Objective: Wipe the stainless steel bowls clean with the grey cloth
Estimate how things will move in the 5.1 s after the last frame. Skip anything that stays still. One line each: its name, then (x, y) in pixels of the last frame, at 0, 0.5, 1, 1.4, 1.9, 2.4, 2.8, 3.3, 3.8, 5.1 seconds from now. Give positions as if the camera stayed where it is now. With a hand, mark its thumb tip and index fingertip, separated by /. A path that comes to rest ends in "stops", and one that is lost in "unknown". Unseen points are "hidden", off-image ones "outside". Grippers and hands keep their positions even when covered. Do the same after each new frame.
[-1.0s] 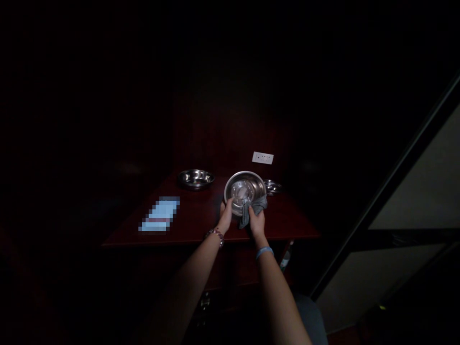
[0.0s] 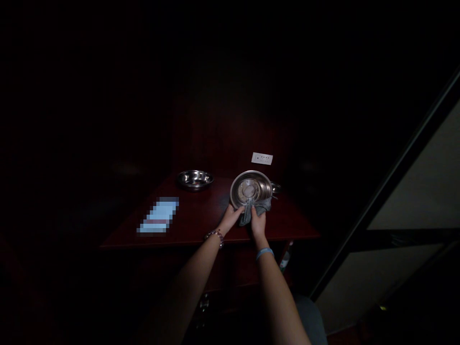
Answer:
left hand: (245, 207)/(243, 200) (233, 200)/(234, 199) (235, 199)/(236, 197) (235, 200)/(235, 197) (235, 201)/(235, 197) (237, 200)/(236, 198) (241, 202)/(239, 199) (238, 204)/(237, 201) (232, 199)/(233, 196) (235, 204)/(232, 197)

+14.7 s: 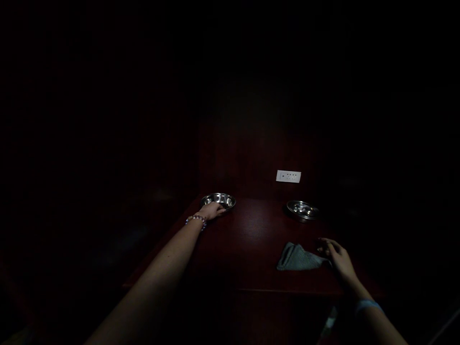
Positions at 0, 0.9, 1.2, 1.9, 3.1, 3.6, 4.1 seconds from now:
stainless steel bowl with yellow sticker: (218, 202) (253, 207) (261, 228) (256, 244) hidden (266, 245) (265, 245)
grey cloth: (298, 258) (298, 258) (298, 258) (301, 263) (278, 262) (263, 238) (275, 261)
left hand: (227, 211)/(224, 212) (254, 210)/(253, 211) (258, 241)/(259, 242) (255, 267)/(260, 265) unknown
right hand: (325, 241)/(320, 241) (321, 238)/(315, 239) (308, 248)/(305, 244) (306, 268)/(304, 267) (269, 275)/(264, 260) (250, 251)/(251, 232) (268, 275)/(264, 264)

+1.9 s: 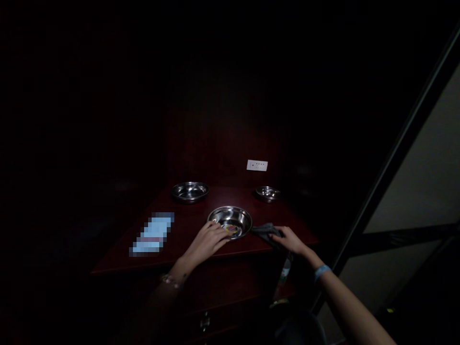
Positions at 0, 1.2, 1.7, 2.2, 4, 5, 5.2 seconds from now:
stainless steel bowl with yellow sticker: (229, 222) hidden (238, 224) (237, 224) (232, 219) (237, 221) (240, 214)
grey cloth: (265, 231) (248, 233) (236, 217) (246, 233) (259, 229) (250, 233) (251, 226)
right hand: (269, 235)/(269, 236) (241, 246)/(237, 236) (225, 229)/(224, 215) (240, 247)/(237, 240) (273, 225)/(254, 217) (247, 225)/(246, 228) (247, 219)/(246, 221)

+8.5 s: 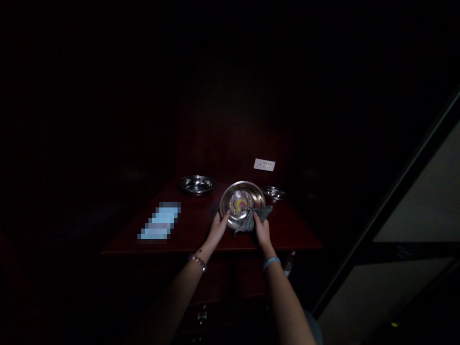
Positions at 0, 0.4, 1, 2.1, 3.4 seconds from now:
left hand: (230, 212)/(229, 206) (242, 221)/(230, 206) (235, 219)/(234, 209) (238, 220)/(235, 213) (230, 216)/(229, 207)

